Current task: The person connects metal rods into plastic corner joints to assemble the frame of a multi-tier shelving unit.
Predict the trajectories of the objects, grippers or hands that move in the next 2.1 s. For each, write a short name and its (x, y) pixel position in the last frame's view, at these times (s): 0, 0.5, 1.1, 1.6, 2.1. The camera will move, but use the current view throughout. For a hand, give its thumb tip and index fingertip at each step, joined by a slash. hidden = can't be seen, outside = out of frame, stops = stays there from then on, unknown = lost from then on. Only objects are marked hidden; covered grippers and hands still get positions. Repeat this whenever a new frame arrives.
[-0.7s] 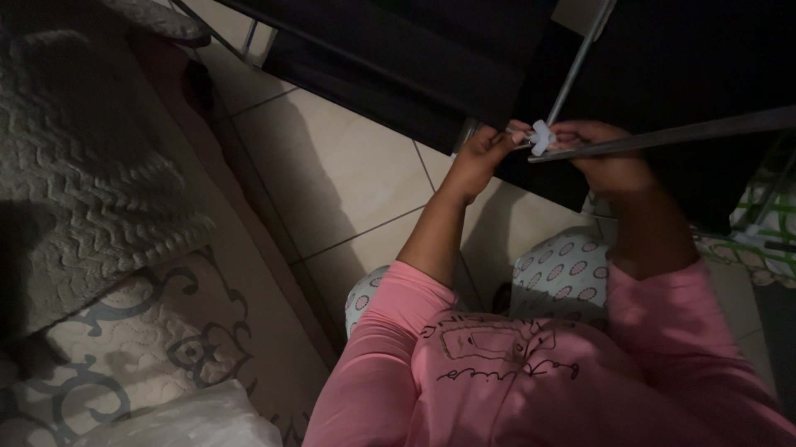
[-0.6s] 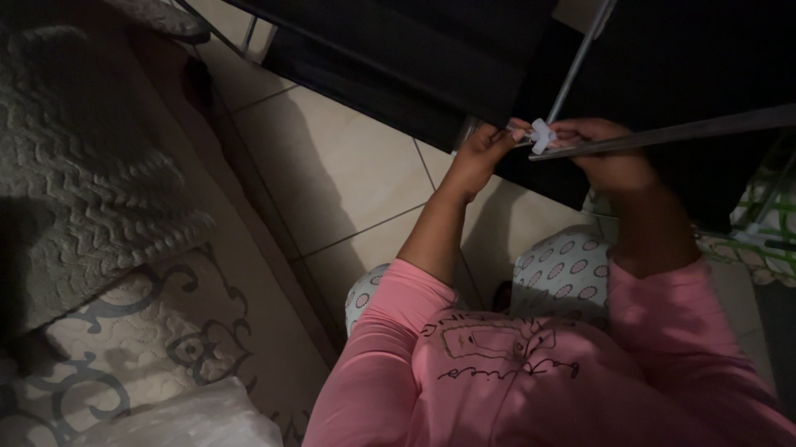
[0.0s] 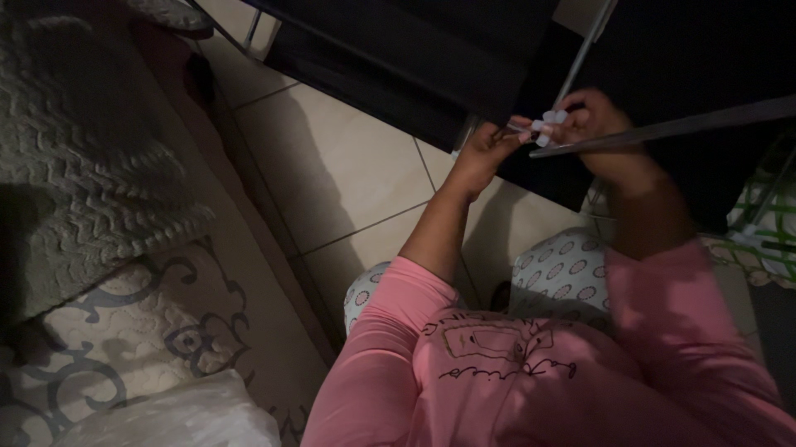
left hand: (526, 137)/(523, 129) (521, 132)/(527, 123) (519, 127)/(530, 123) (517, 122)/(527, 118) (506, 118)/(516, 121)
right hand: (554, 127)/(562, 107) (540, 126)/(542, 121) (545, 128)/(545, 128) (553, 130)/(554, 124) (547, 137)/(547, 131)

